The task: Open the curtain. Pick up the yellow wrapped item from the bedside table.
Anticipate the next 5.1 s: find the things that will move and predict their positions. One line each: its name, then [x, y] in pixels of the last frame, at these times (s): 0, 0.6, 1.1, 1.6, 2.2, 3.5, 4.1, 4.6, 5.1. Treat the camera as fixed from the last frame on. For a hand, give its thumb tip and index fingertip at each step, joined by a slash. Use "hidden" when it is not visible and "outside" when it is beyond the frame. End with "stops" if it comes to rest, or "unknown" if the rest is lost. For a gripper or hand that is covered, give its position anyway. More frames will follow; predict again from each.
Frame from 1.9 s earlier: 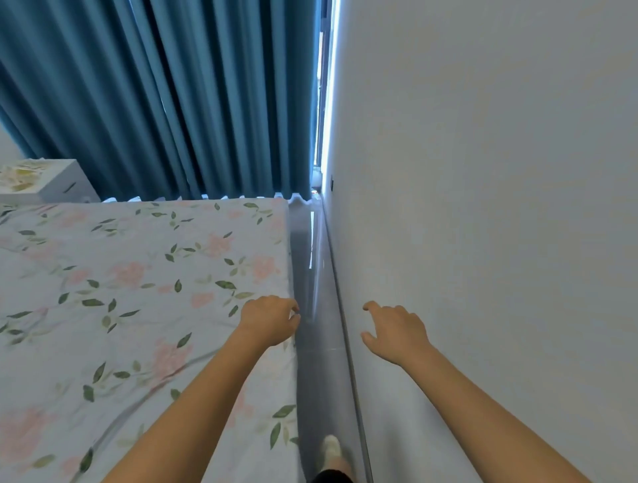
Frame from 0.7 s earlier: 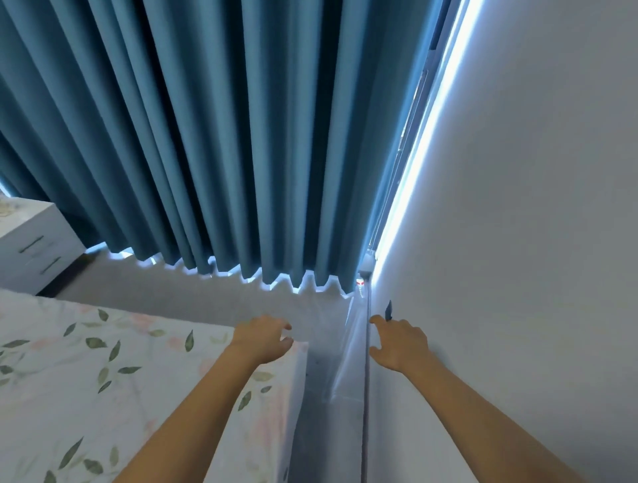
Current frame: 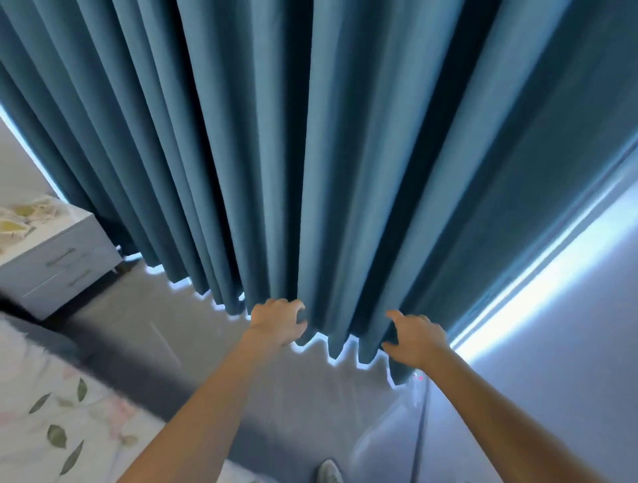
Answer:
bunch of yellow wrapped packets: hidden hidden hidden outside outside outside outside outside [10, 231]
left hand: [307, 322]/[304, 310] [186, 218]/[179, 217] [73, 194]/[63, 198] outside outside outside outside outside outside
right hand: [385, 343]/[388, 314] [232, 210]/[230, 199] [121, 181]/[118, 177] [15, 165]/[11, 162] outside outside outside outside [8, 235]/[21, 223]

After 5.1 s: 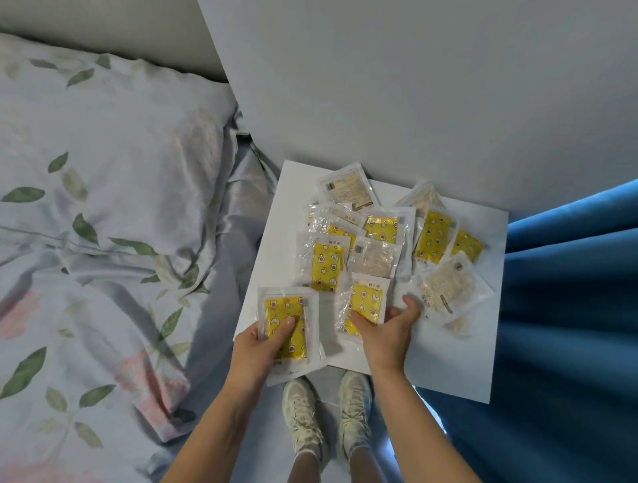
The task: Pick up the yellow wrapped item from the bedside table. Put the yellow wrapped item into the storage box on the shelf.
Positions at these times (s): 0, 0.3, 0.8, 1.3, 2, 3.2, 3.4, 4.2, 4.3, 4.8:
bunch of yellow wrapped packets: [286, 329] [286, 326] [290, 326] [301, 310] hidden hidden hidden hidden hidden hidden
bunch of yellow wrapped packets: [364, 308] [377, 308] [355, 284] [405, 302] hidden hidden hidden hidden hidden hidden
left hand: [293, 319]/[294, 328] [296, 319]/[296, 322] [301, 321]/[302, 322] [310, 303]/[313, 309] unknown
right hand: [350, 314]/[399, 296] [367, 311]/[379, 300] [348, 285]/[353, 283] [396, 303]/[418, 275] unknown

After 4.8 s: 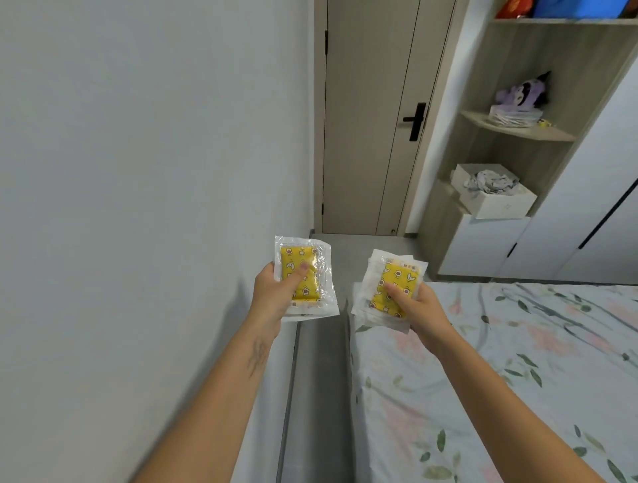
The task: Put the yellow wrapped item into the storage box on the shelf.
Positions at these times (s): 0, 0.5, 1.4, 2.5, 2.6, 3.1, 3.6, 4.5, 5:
bunch of yellow wrapped packets: [301, 274] [297, 196] [346, 131] [440, 93] [446, 92] [475, 94] [491, 97] [506, 104] [506, 102]
bunch of yellow wrapped packets: [393, 289] [354, 186] [382, 125] [456, 83] [464, 81] [501, 80] [505, 98] [519, 99] [517, 100]
left hand: [305, 259]/[297, 258] [301, 187]/[298, 190] [348, 127]/[346, 129] [445, 92]/[445, 94] [450, 91]/[451, 94] [477, 93]/[478, 96] [494, 96]/[493, 99] [503, 106]/[500, 113] [502, 105]/[495, 110]
right hand: [387, 282]/[384, 278] [352, 189]/[350, 188] [381, 134]/[381, 134] [467, 99]/[467, 102] [474, 98]/[475, 101] [509, 97]/[511, 98] [502, 114]/[508, 113] [522, 111]/[525, 112] [522, 111]/[528, 114]

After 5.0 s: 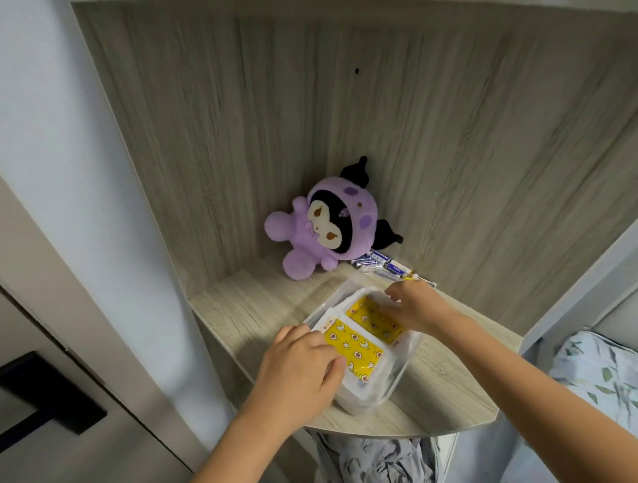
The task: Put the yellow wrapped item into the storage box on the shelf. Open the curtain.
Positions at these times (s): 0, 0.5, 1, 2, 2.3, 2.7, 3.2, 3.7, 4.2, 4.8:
left hand: [342, 355]/[327, 377] [514, 426]/[513, 437] unknown
right hand: [379, 302]/[386, 292] [558, 377]/[560, 376] unknown

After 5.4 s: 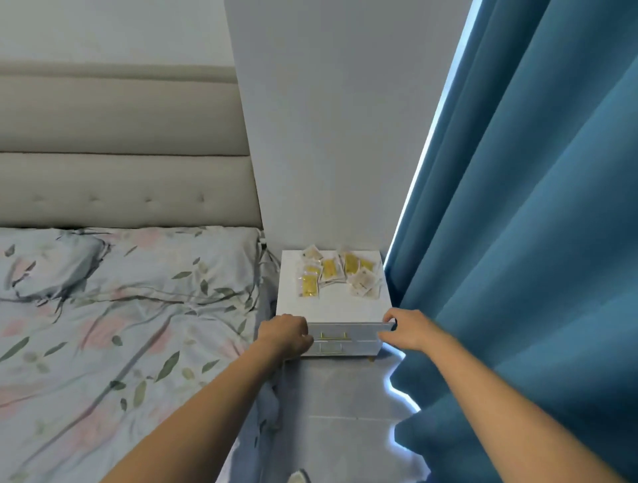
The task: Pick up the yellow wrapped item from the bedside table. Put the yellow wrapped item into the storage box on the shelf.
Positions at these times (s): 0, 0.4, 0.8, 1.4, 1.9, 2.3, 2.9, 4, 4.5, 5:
bunch of yellow wrapped packets: [309, 285] [309, 285] [309, 285] [309, 280] [303, 278] [313, 276] [306, 281] [294, 287] [292, 264] [224, 265]
bunch of yellow wrapped packets: [330, 268] [330, 268] [330, 268] [330, 268] [328, 268] [334, 274] [329, 273] [324, 270] [333, 253] [249, 230]
left hand: [308, 336]/[304, 336] [313, 280]/[306, 278] [312, 272]/[306, 277] [318, 278]/[294, 274] [310, 275]/[302, 272] [316, 270]/[304, 268] [306, 270]/[302, 271] [295, 278]/[291, 280] [294, 255]/[291, 258] [225, 255]/[216, 262]
right hand: [379, 335]/[383, 323] [366, 268]/[365, 266] [348, 270]/[349, 270] [325, 264]/[340, 259] [325, 267]/[334, 264] [333, 276]/[337, 274] [325, 269]/[332, 271] [321, 269]/[327, 267] [327, 251]/[328, 246] [245, 229]/[244, 229]

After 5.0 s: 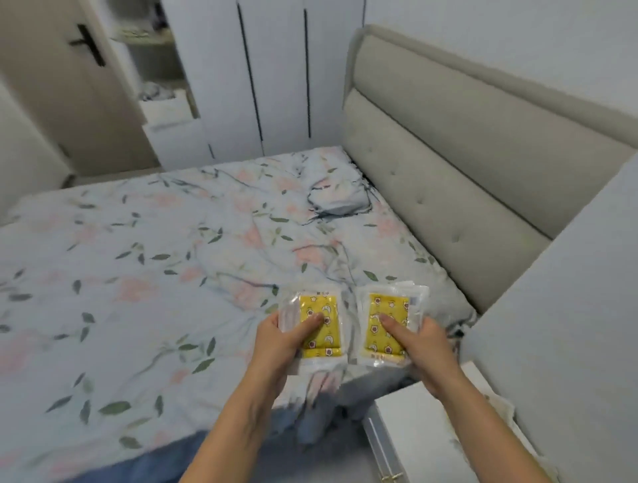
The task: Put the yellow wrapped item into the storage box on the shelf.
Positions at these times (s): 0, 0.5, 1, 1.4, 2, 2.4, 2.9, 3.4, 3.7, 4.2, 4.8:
bunch of yellow wrapped packets: [318, 326] outside hidden hidden hidden outside outside outside outside outside outside
bunch of yellow wrapped packets: [388, 324] outside hidden outside outside outside outside outside outside outside outside
left hand: [326, 320]/[317, 315] outside unknown
right hand: [382, 320]/[385, 316] outside unknown

